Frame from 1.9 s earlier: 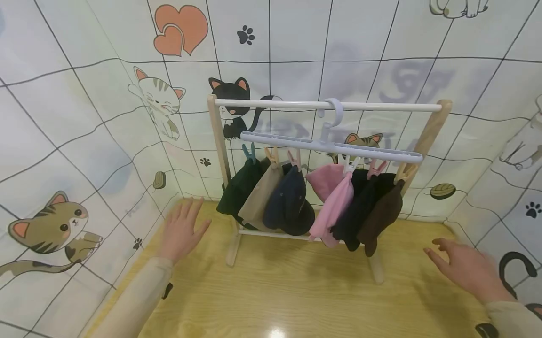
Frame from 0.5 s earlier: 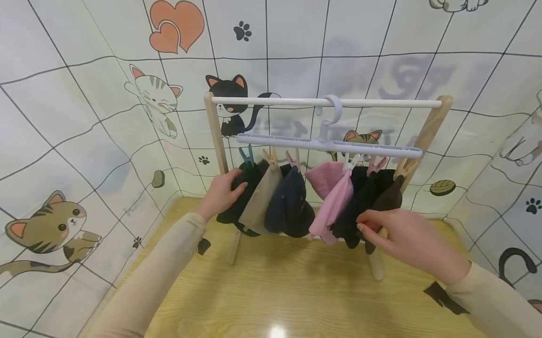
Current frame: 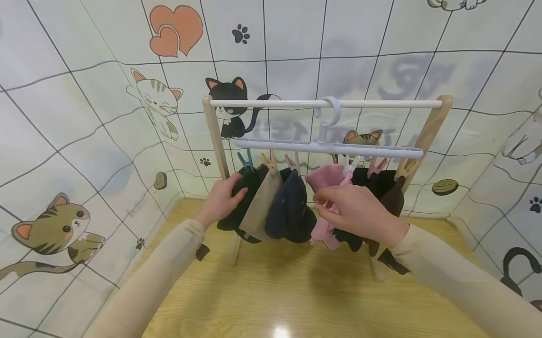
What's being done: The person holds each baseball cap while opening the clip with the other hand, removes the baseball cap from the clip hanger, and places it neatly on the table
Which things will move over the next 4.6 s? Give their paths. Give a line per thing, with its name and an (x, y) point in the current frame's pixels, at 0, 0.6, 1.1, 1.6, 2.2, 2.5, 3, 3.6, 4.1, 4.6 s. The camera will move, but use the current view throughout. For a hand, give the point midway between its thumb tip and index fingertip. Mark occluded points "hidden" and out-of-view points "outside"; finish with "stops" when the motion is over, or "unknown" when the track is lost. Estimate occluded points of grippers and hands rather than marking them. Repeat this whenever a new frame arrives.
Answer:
dark green baseball cap: (241, 200) (240, 208) (238, 209) (234, 212) (235, 215) (231, 221) (230, 222) (231, 234) (220, 252) (215, 261)
lavender clip hanger: (326, 146) (326, 146) (324, 148) (318, 145) (316, 144) (316, 144) (316, 144) (314, 141) stops
left hand: (250, 185) (250, 189) (248, 189) (243, 188) (240, 196) (237, 200) (234, 203) (234, 211) (221, 227) (210, 233)
right hand: (321, 208) (266, 170) (243, 162) (235, 156) (237, 161) (235, 161) (237, 163) (243, 160) (245, 161) (238, 161)

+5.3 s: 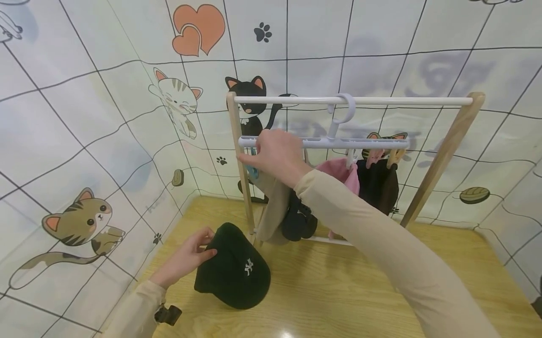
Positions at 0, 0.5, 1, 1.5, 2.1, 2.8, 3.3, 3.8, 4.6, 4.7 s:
dark green baseball cap: (234, 268) (231, 269) (231, 268) (242, 281) (245, 284) (254, 284) stops
beige baseball cap: (272, 208) (272, 208) (272, 208) (272, 208) (272, 208) (272, 208) (272, 208) (272, 208) (280, 186) (280, 186)
lavender clip hanger: (330, 142) (327, 141) (329, 142) (336, 142) (339, 142) stops
left hand: (219, 248) (218, 249) (218, 247) (221, 251) (219, 255) (228, 254) (228, 239) (250, 218) (284, 187) (285, 187)
right hand: (255, 159) (263, 142) (294, 134) (297, 141) (301, 143) stops

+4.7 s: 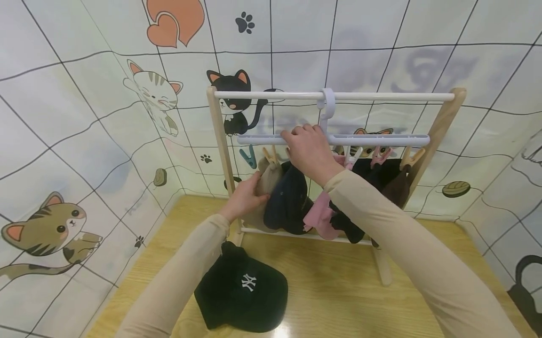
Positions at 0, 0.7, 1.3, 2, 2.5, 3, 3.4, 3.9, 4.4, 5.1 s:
beige baseball cap: (266, 186) (269, 186) (258, 202) (259, 214) (263, 217) (263, 225) (258, 233) (255, 249) (260, 277) (267, 289)
lavender clip hanger: (328, 139) (325, 136) (322, 137) (321, 138) (322, 136) (321, 135) (317, 137) (310, 137) (315, 137) (317, 137)
left hand: (271, 186) (271, 193) (268, 199) (270, 208) (273, 211) (265, 213) (256, 220) (250, 238) (251, 263) (256, 258)
right hand: (288, 142) (297, 137) (274, 159) (271, 162) (277, 158) (274, 154) (267, 154) (264, 142) (274, 132) (278, 137)

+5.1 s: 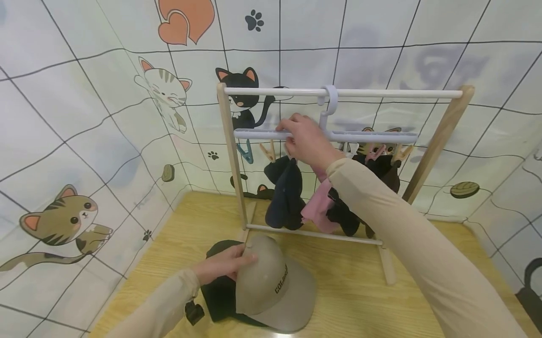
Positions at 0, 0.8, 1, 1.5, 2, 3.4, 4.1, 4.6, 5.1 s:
navy baseball cap: (285, 192) (285, 192) (285, 192) (285, 192) (292, 203) (288, 196) (288, 211) (290, 209) (296, 224)
lavender clip hanger: (324, 135) (331, 135) (331, 136) (335, 137) (334, 142) (323, 141) (316, 140) stops
left hand: (261, 254) (240, 253) (235, 245) (249, 225) (284, 201) (290, 192) (292, 204) (296, 205) (293, 211)
right hand: (286, 135) (291, 139) (291, 138) (296, 140) (292, 142) (296, 148) (288, 156) (293, 152) (295, 152)

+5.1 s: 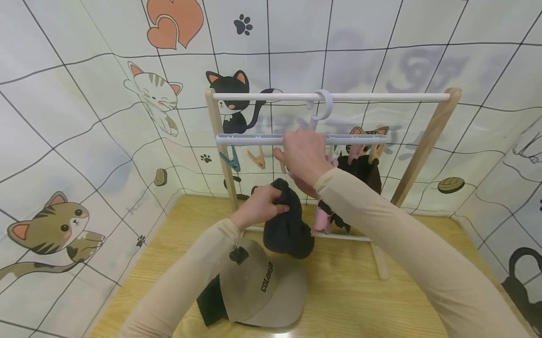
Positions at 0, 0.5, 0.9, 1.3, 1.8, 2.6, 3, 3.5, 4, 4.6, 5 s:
navy baseball cap: (287, 223) (289, 238) (291, 246) (291, 253) (285, 273) (281, 287) (279, 287) stops
lavender clip hanger: (309, 139) (310, 139) (307, 139) (303, 137) (303, 137) (301, 137) (297, 135) (299, 136) (304, 138) (309, 144) (315, 139)
left hand: (286, 210) (288, 223) (288, 229) (288, 237) (280, 258) (259, 264) (250, 261) (247, 260) (246, 255) (250, 250) (256, 248)
right hand: (286, 152) (288, 154) (284, 159) (280, 155) (281, 156) (280, 157) (317, 162) (354, 159) (370, 164) (391, 162) (403, 162)

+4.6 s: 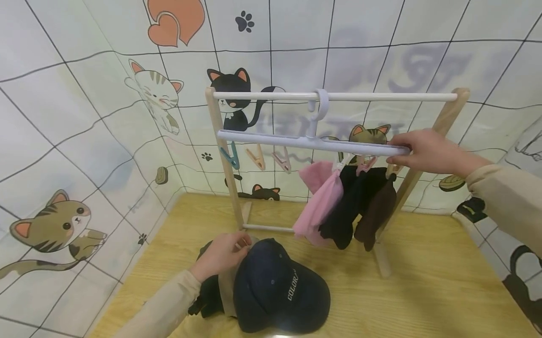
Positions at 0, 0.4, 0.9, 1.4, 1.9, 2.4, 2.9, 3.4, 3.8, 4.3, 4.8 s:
pink baseball cap: (320, 198) (320, 198) (320, 198) (314, 200) (316, 201) (311, 204) (312, 204) (312, 203) (311, 204) stops
left hand: (252, 248) (257, 247) (264, 225) (317, 197) (337, 184) (329, 192) (328, 189) stops
right hand: (393, 160) (405, 160) (399, 165) (396, 165) (395, 166) (391, 167) (387, 163) (362, 169) (347, 162) stops

